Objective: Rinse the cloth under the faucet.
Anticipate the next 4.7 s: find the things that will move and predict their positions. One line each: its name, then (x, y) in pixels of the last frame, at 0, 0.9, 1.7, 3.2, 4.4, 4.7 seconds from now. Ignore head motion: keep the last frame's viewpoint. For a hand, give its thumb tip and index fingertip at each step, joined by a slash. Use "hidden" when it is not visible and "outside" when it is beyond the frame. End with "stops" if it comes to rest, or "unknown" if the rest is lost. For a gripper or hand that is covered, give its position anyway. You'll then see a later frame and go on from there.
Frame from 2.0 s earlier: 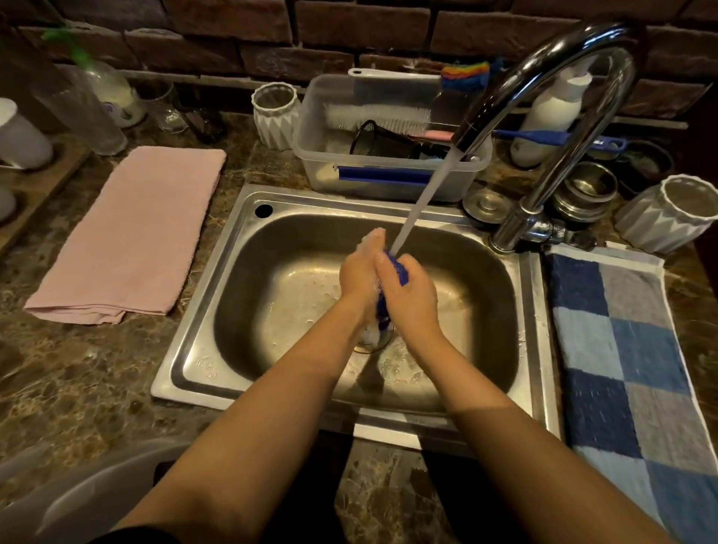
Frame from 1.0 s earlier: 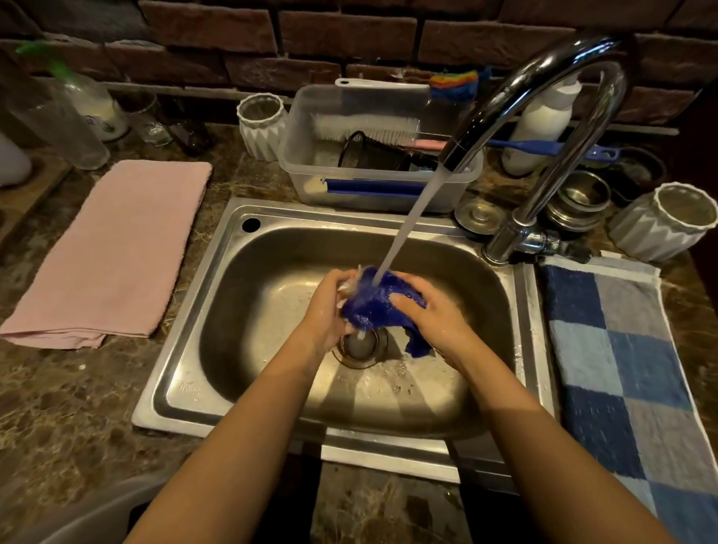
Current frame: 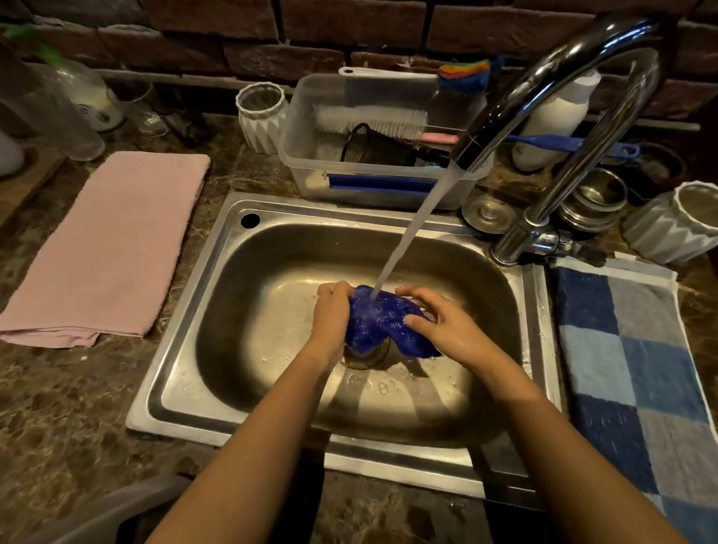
dark blue cloth: (384, 321) (383, 299) (386, 306) (362, 290) (368, 325) (378, 331)
left hand: (352, 287)/(356, 292) (377, 249)/(374, 258) (370, 252)/(378, 262) (354, 251)/(376, 266) (365, 278)/(381, 290) (369, 283)/(383, 293)
right hand: (405, 314)/(392, 290) (397, 280)/(390, 280) (404, 271)/(396, 281) (372, 279)/(369, 269) (371, 277)/(366, 292) (387, 270)/(375, 281)

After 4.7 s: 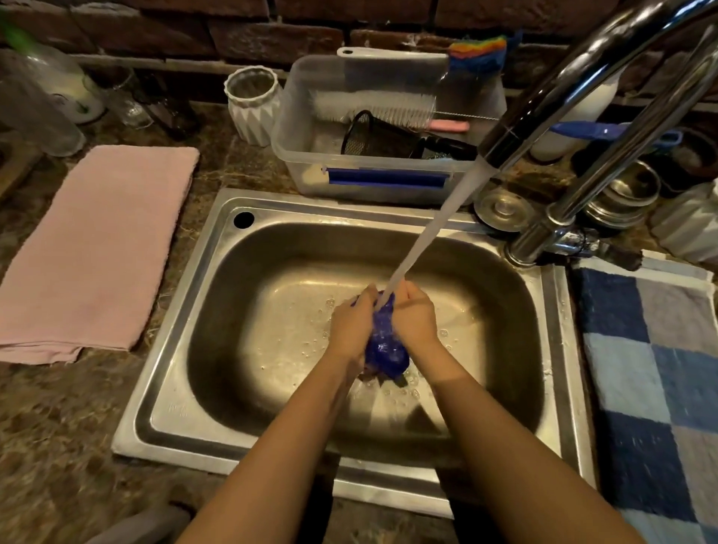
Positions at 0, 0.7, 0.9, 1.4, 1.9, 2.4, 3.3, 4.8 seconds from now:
dark blue cloth: (385, 340) (367, 358) (375, 352) (376, 343) (372, 353) (370, 324) (361, 337) (353, 336)
left hand: (374, 287)/(389, 299) (360, 300)/(374, 323) (370, 315)/(383, 321) (363, 301)/(379, 321) (359, 298)/(380, 329) (332, 272)/(353, 294) (334, 291)/(363, 318) (351, 305)/(363, 314)
right hand: (394, 273)/(380, 285) (362, 303)/(358, 337) (366, 289)/(364, 307) (380, 289)/(372, 310) (376, 299)/(366, 315) (368, 298)/(368, 294) (363, 295)/(357, 302) (337, 325)/(337, 319)

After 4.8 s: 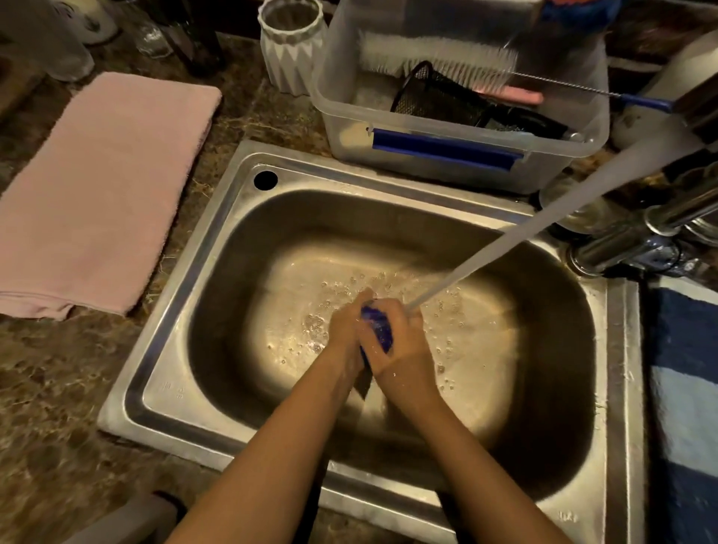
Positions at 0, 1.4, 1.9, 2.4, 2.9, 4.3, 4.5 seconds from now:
dark blue cloth: (376, 330) (388, 328) (393, 332) (391, 324) (407, 323) (392, 318) (390, 311)
left hand: (375, 293)/(388, 305) (380, 282)/(391, 300) (383, 292)/(397, 307) (373, 310)/(391, 313) (384, 276)/(413, 298) (385, 272)/(410, 299) (396, 281)/(421, 306)
right hand: (361, 317)/(361, 309) (402, 291)/(387, 308) (391, 277)/(385, 293) (403, 316)/(395, 305) (393, 298)/(390, 294) (405, 299)/(403, 289) (365, 306)/(378, 304)

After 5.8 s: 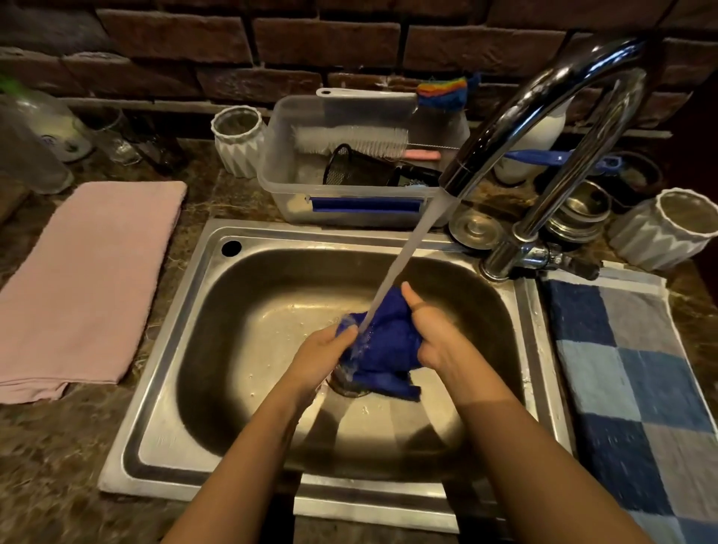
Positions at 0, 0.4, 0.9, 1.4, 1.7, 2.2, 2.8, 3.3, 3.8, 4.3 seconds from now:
dark blue cloth: (384, 345) (373, 364) (362, 358) (351, 358) (358, 354) (348, 354) (359, 347) (350, 340) (351, 338) (367, 349)
left hand: (356, 324)/(371, 336) (363, 291)/(378, 308) (333, 299)/(344, 304) (345, 307)/(374, 322) (357, 312)/(374, 321) (335, 300)/(362, 318) (342, 301)/(353, 315) (339, 308)/(335, 307) (339, 290)/(356, 305) (356, 314)/(369, 319)
right hand: (392, 284)/(379, 307) (390, 322)/(385, 293) (374, 319)/(369, 301) (342, 331)/(344, 325) (360, 291)/(361, 303) (331, 343)/(337, 319) (367, 297)/(353, 315) (368, 304)/(351, 305) (356, 314)/(358, 305) (374, 286)/(364, 312)

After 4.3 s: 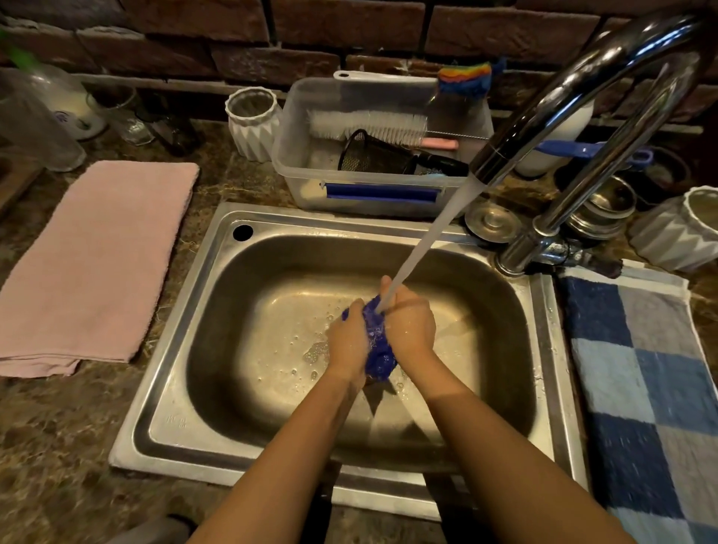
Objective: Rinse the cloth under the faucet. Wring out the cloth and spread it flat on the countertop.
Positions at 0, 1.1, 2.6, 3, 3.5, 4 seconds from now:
dark blue cloth: (377, 339) (369, 322) (407, 316) (402, 316) (383, 333) (371, 325)
left hand: (367, 303)/(380, 309) (360, 281)/(383, 293) (421, 285)/(402, 280) (388, 289)/(414, 298) (367, 313)/(376, 312) (367, 302)/(372, 304)
right hand: (387, 275)/(376, 302) (369, 318)/(375, 278) (579, 285)/(597, 262) (397, 323)/(417, 281) (402, 300)/(386, 333) (363, 328)/(376, 285)

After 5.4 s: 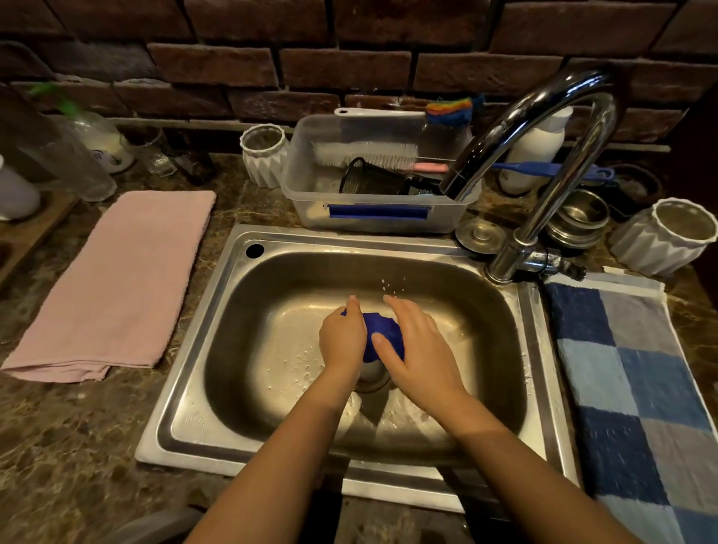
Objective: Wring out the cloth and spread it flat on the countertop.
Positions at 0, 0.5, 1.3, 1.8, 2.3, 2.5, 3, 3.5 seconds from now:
dark blue cloth: (378, 335) (381, 313) (380, 331) (392, 356) (401, 473) outside outside outside
left hand: (349, 296)/(366, 321) (348, 269)/(370, 293) (367, 262)/(375, 308) (375, 335)/(380, 325) (344, 423)/(327, 445) (258, 493)/(268, 511) outside outside
right hand: (373, 330)/(381, 297) (391, 282)/(374, 321) (389, 289)/(371, 330) (410, 333)/(391, 335) (442, 468)/(425, 400) (466, 539)/(449, 487) outside outside

